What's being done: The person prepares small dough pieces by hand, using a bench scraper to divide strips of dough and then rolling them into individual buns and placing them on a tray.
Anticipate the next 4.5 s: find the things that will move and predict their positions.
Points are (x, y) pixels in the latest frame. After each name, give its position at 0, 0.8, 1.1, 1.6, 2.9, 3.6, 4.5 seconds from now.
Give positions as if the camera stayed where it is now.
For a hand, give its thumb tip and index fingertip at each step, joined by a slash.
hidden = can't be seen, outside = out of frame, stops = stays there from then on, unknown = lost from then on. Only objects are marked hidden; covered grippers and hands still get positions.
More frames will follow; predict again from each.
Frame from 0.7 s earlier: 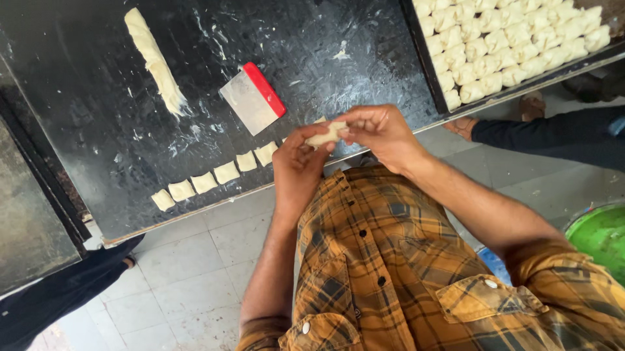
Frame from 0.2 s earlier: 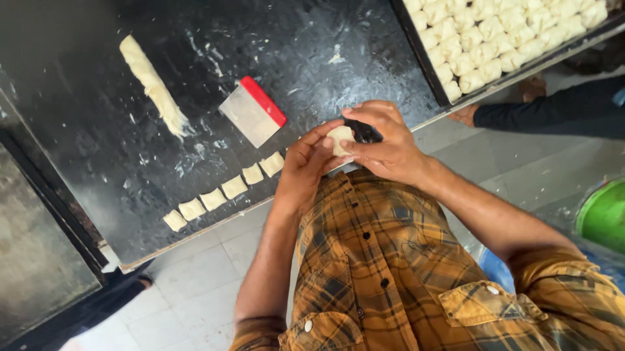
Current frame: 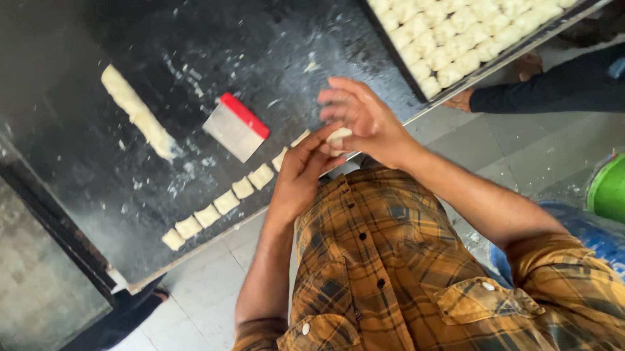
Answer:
small dough piece: (339, 139) outside hidden hidden hidden hidden hidden
small dough piece: (301, 138) (301, 138) (313, 141) (334, 145) (279, 159) (325, 139) (331, 134)
left hand: (328, 144)/(342, 126) (425, 96)/(426, 88) (328, 128)/(328, 117) (307, 157)/(304, 148) (263, 174)/(254, 153) (308, 149)/(317, 132) (318, 140)/(324, 121)
right hand: (343, 143)/(329, 110) outside outside (328, 148)/(322, 134) (268, 172)/(258, 168) (323, 157)/(316, 145) (332, 152)/(322, 143)

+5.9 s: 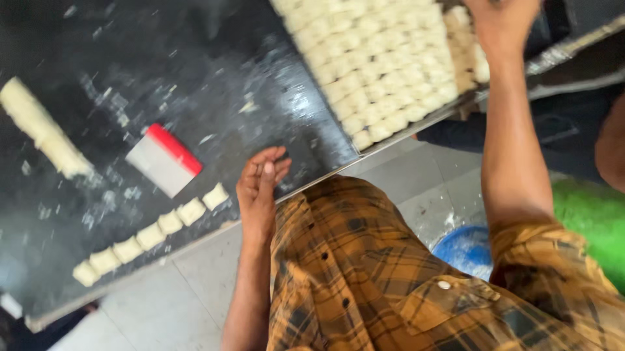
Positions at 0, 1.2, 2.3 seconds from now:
small dough piece: (216, 197) (156, 241) (138, 212)
left hand: (266, 162)/(271, 148) (158, 239)/(157, 227) (141, 217)/(143, 195)

